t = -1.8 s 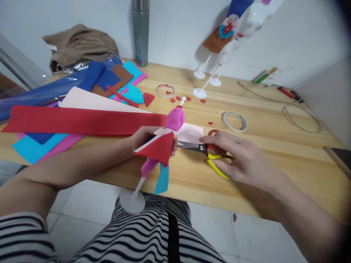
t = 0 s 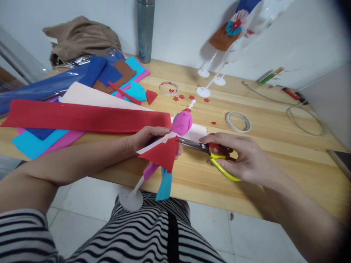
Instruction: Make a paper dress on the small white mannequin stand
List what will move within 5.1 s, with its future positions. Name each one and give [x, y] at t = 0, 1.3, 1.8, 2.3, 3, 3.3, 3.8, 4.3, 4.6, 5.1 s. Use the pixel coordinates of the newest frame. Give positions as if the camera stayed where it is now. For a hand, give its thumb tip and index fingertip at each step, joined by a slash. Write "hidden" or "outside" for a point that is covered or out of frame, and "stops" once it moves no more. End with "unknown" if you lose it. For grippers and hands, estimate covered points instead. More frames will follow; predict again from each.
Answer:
white mannequin stand with multicolored paper dress: [166, 150] hidden hidden [166, 151] [166, 148] [174, 148] [186, 160] [222, 149] [231, 124] [234, 108]
scissors with red and yellow handles: [209, 151] [211, 153] [208, 155] [212, 156] [207, 151] [222, 160] [229, 157] [237, 155] stops
right hand: [207, 155]/[201, 145] [208, 159]/[202, 148] [205, 160]/[198, 150] [209, 162]/[205, 152] [216, 154]/[203, 142] [241, 163]/[214, 150] [204, 159]/[221, 169] [253, 133]/[267, 149] [251, 109]/[253, 118] [261, 91]/[261, 102]

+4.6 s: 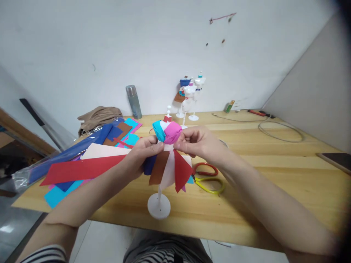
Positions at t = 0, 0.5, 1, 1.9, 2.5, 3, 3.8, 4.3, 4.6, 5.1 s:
white mannequin stand with multicolored paper dress: [166, 157] [174, 147] [171, 144] [167, 143] [164, 138] [160, 137] [160, 137] [158, 137] [158, 137] [161, 136]
left hand: [169, 145]/[169, 148] [174, 135]/[174, 136] [173, 132]/[172, 131] [164, 148]/[166, 142] [163, 139]/[157, 137] [161, 138]/[158, 135] [163, 132]/[160, 133] [164, 132]/[160, 131] [162, 132]/[158, 133] [161, 140]/[162, 132]
right hand: [169, 149]/[182, 151] [175, 139]/[188, 141] [169, 137]/[183, 142] [167, 136]/[178, 142] [171, 136]/[176, 141] [165, 154]/[170, 163] [162, 154]/[155, 155] [170, 153]/[169, 156] [170, 152]/[170, 154] [161, 156]/[161, 160]

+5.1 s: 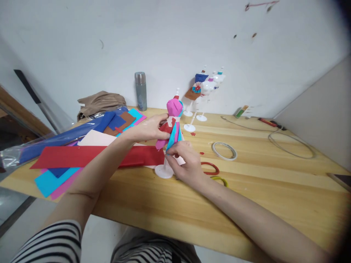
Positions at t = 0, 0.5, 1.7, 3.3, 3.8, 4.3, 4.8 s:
left hand: [171, 136]/[172, 128] [173, 138]/[173, 129] [184, 132]/[163, 131] [179, 131]/[165, 133] [176, 139]/[165, 134] [175, 140]/[163, 134] [173, 143]/[168, 138]
right hand: [169, 153]/[169, 159] [182, 139]/[176, 137] [180, 137]/[178, 140] [183, 138]/[187, 147] [180, 137]/[185, 149] [176, 139]/[181, 149] [174, 137]/[182, 150]

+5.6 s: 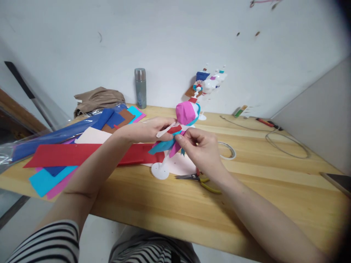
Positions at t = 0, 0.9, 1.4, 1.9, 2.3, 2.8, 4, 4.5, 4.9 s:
left hand: [175, 138]/[166, 135] [181, 140]/[171, 136] [182, 135]/[175, 138] [182, 135]/[177, 136] [180, 143]/[178, 142] [181, 132]/[183, 133] [181, 132]/[180, 136] [178, 131]/[179, 135] [178, 130]/[178, 134]
right hand: [176, 136]/[192, 150] [178, 128]/[192, 140] [177, 145]/[175, 138] [177, 139]/[172, 144] [165, 138]/[167, 133] [183, 132]/[182, 138] [196, 133]/[197, 133] [201, 132]/[205, 135] [192, 126]/[199, 125]

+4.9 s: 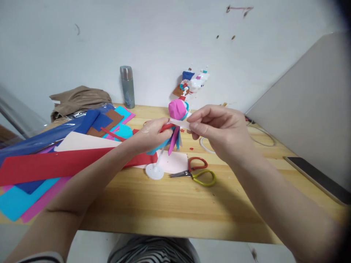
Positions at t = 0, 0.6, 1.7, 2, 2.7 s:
white mannequin stand with multicolored paper dress: [172, 135] [170, 134] [165, 136] [165, 136] [162, 137]
left hand: [169, 130]/[170, 135] [170, 130]/[171, 133] [170, 131]/[167, 130] [170, 132]/[165, 131] [165, 130]/[156, 129]
right hand: [185, 127]/[191, 126] [184, 133]/[187, 132] [179, 131]/[176, 128] [180, 129]/[177, 130] [176, 130]/[172, 130]

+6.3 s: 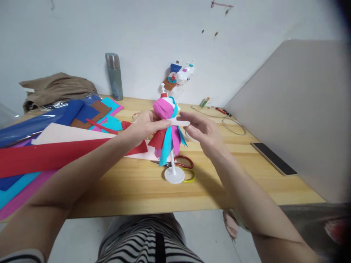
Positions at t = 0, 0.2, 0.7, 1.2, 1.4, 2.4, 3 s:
white mannequin stand with multicolored paper dress: [169, 136] [169, 137] [166, 135] [169, 133] [180, 134] [170, 122] [171, 124]
left hand: [175, 121]/[173, 125] [178, 123]/[174, 127] [176, 124]/[171, 125] [165, 107]/[167, 116] [152, 94]/[154, 105] [173, 127]/[164, 118] [162, 125]/[164, 122]
right hand: [183, 126]/[178, 117] [172, 125]/[173, 121] [166, 123]/[171, 123] [174, 121]/[170, 122] [186, 120]/[175, 117] [174, 108]/[175, 115] [172, 110]/[181, 117]

